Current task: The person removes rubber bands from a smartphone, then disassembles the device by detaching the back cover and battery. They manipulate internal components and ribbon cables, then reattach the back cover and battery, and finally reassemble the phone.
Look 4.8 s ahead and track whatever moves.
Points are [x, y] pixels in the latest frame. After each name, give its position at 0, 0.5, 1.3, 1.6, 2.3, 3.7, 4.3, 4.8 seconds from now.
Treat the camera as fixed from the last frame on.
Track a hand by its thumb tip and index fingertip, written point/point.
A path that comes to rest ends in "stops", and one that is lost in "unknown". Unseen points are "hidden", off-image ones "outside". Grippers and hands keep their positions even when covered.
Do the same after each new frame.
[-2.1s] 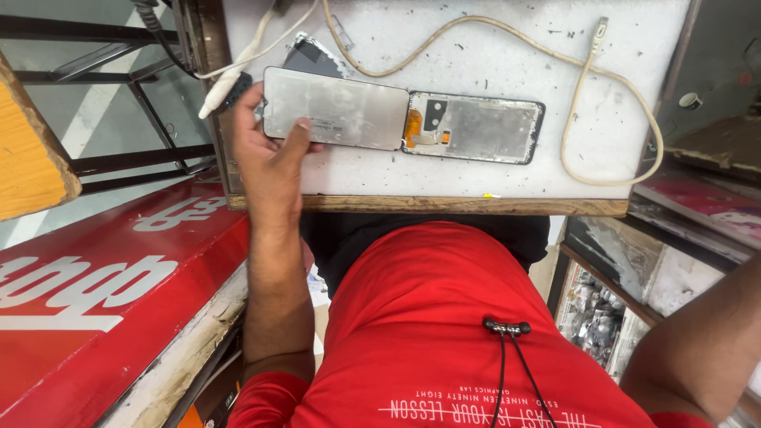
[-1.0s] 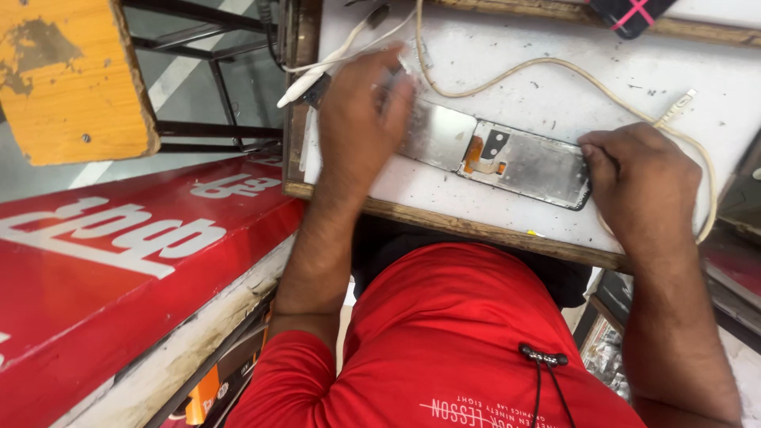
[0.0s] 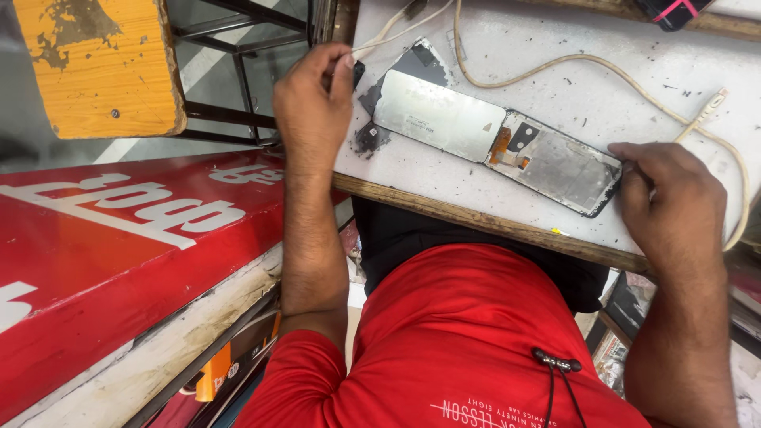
smartphone body with exposed metal frame: [555, 163] [554, 161] [545, 152] [538, 149] [547, 147] [605, 149] [605, 149] [581, 139]
left hand: [349, 57]/[345, 51] outside [609, 171]/[615, 155] [614, 170]/[613, 158] [616, 171]/[608, 169] [585, 174]/[586, 178] [586, 218]/[596, 206] [623, 166]/[626, 154]
right hand: [632, 169]/[621, 152] [697, 207]/[681, 197] [567, 222]/[605, 187] [563, 220]/[594, 198] [563, 221]/[594, 203] [584, 226]/[593, 213] [605, 212]/[606, 215] [578, 215]/[596, 215]

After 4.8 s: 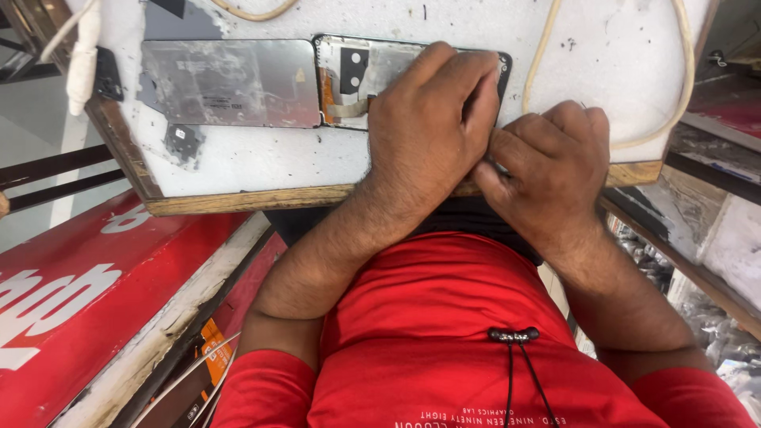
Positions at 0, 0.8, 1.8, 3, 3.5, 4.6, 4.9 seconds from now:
smartphone body with exposed metal frame: [398, 81] [401, 82] [406, 77] [410, 71] [409, 73] [406, 79] [406, 81]

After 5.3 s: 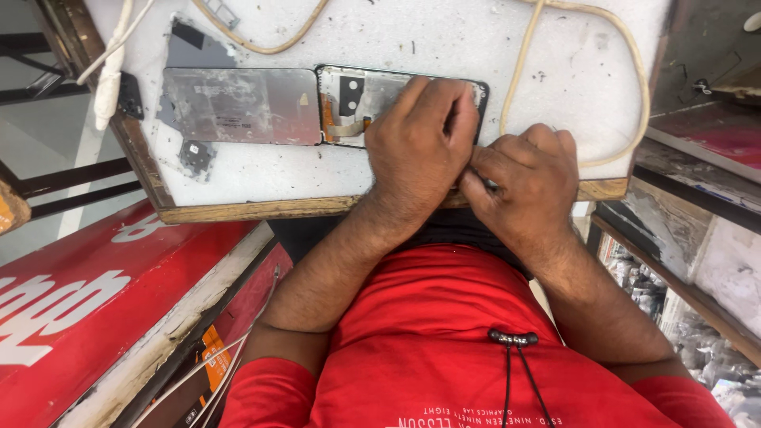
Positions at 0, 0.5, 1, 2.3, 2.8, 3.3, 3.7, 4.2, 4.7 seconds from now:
phone display panel with orange ribbon cable: [243, 106] [243, 106] [243, 106] [243, 106] [243, 106] [243, 106] [243, 106] [238, 118] [236, 79]
smartphone body with exposed metal frame: [390, 105] [397, 114] [401, 117] [404, 116] [405, 114] [405, 113] [408, 115] [405, 126] [372, 119]
left hand: [468, 91]/[460, 90] [424, 120]/[421, 106] [450, 117]/[441, 103] [446, 108]/[439, 99] [448, 112]/[439, 102] [451, 106]/[440, 97] [348, 153]/[340, 141] [212, 185]/[207, 182] [189, 203]/[182, 197]
right hand: [463, 170]/[472, 156] [450, 182]/[477, 112] [451, 185]/[474, 92] [456, 177]/[480, 91] [455, 174]/[479, 87] [458, 167]/[478, 87] [456, 187]/[479, 88] [293, 154]/[223, 106] [326, 150]/[312, 62]

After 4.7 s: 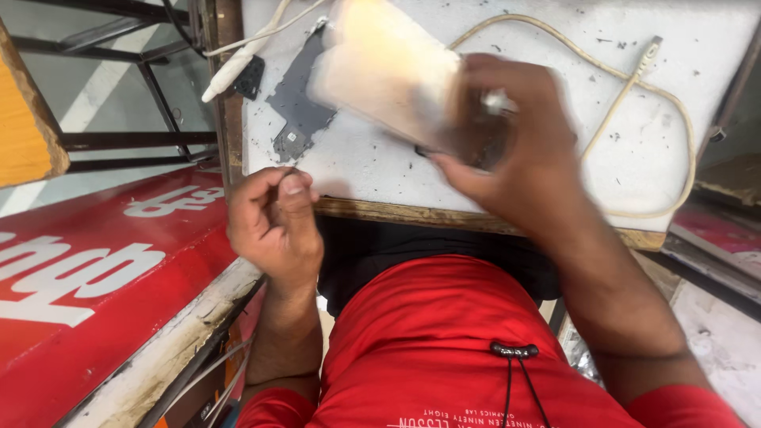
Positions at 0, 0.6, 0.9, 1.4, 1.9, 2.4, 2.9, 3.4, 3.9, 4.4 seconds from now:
phone display panel with orange ribbon cable: [386, 74] [609, 164] [593, 151] stops
smartphone body with exposed metal frame: [470, 137] [478, 142] [481, 135] [481, 135] [481, 135] [466, 126] [463, 128] [488, 117] [467, 126] [464, 130]
left hand: [291, 177]/[282, 170] [377, 150]/[373, 137] [407, 152]/[404, 144] [445, 246]/[456, 244] [421, 176]/[397, 140] [437, 165]/[407, 131] stops
right hand: [436, 154]/[481, 76] [667, 195]/[700, 139] [712, 195]/[701, 170] [454, 260]/[450, 238] [451, 135]/[449, 122] [439, 104]/[440, 97] [434, 102]/[440, 101] [428, 147]/[430, 145] [437, 115]/[440, 110] [448, 103]/[453, 104]

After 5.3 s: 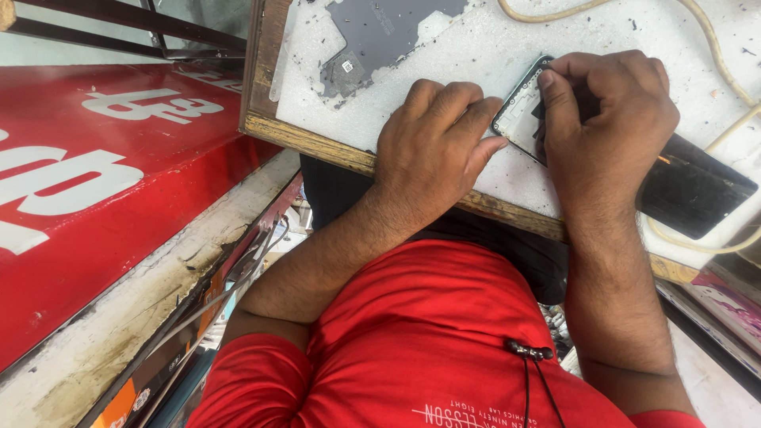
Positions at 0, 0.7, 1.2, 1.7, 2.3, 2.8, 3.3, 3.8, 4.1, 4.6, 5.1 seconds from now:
phone display panel with orange ribbon cable: [687, 184] [687, 184] [687, 184] [687, 184] [687, 184] [687, 184] [687, 184] [687, 184] [687, 184] [687, 184] [658, 173]
smartphone body with exposed metal frame: [530, 113] [549, 95] [529, 111] [531, 110] [554, 92] [545, 95] [574, 123] [569, 127] [565, 124] [569, 133] [578, 135]
left hand: [508, 147]/[493, 100] [505, 143]/[495, 97] [506, 145]/[493, 100] [508, 146]/[495, 99] [504, 141]/[494, 95] [507, 151]/[497, 97] [501, 112]/[487, 112] [499, 127]/[497, 103] [509, 68]/[490, 77] [515, 286]/[530, 268] [504, 145]/[518, 134]
right hand: [552, 77]/[561, 83] [508, 122]/[519, 119] [554, 82]/[557, 77] [554, 83]/[559, 80] [507, 126]/[510, 121] [527, 138]/[532, 132] [528, 192]/[531, 186] [521, 184]/[524, 181] [521, 188]/[525, 185] [516, 274]/[525, 224] [598, 214]/[689, 147]

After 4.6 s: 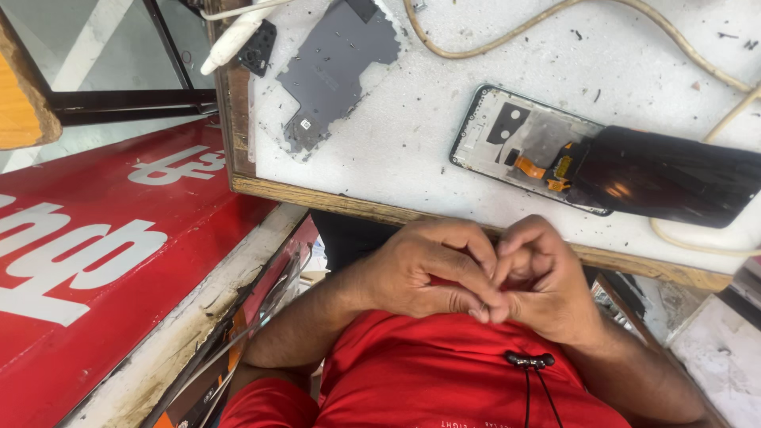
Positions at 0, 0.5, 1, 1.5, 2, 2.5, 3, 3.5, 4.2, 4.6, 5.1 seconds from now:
phone display panel with orange ribbon cable: [666, 176] [650, 174] [651, 176] [647, 180] [637, 177] [641, 178] [646, 178] [690, 193] [690, 193] [690, 193] [657, 125]
left hand: [486, 314]/[497, 295] [465, 172]/[476, 159] [467, 173]/[479, 162] [472, 167]/[482, 157] [486, 170]/[499, 163] [517, 179]/[523, 167] [494, 172]/[509, 168] [481, 187]/[484, 179] [482, 186]/[484, 177] [486, 179]/[485, 172] [486, 180]/[487, 172]
right hand: [500, 298]/[508, 243] [598, 220]/[670, 143] [595, 212]/[692, 143] [595, 204]/[676, 140] [591, 199]/[668, 135] [588, 201]/[663, 136] [596, 203]/[662, 139] [514, 191]/[523, 194] [539, 180]/[547, 195] [647, 231]/[665, 225] [665, 179]/[700, 132]

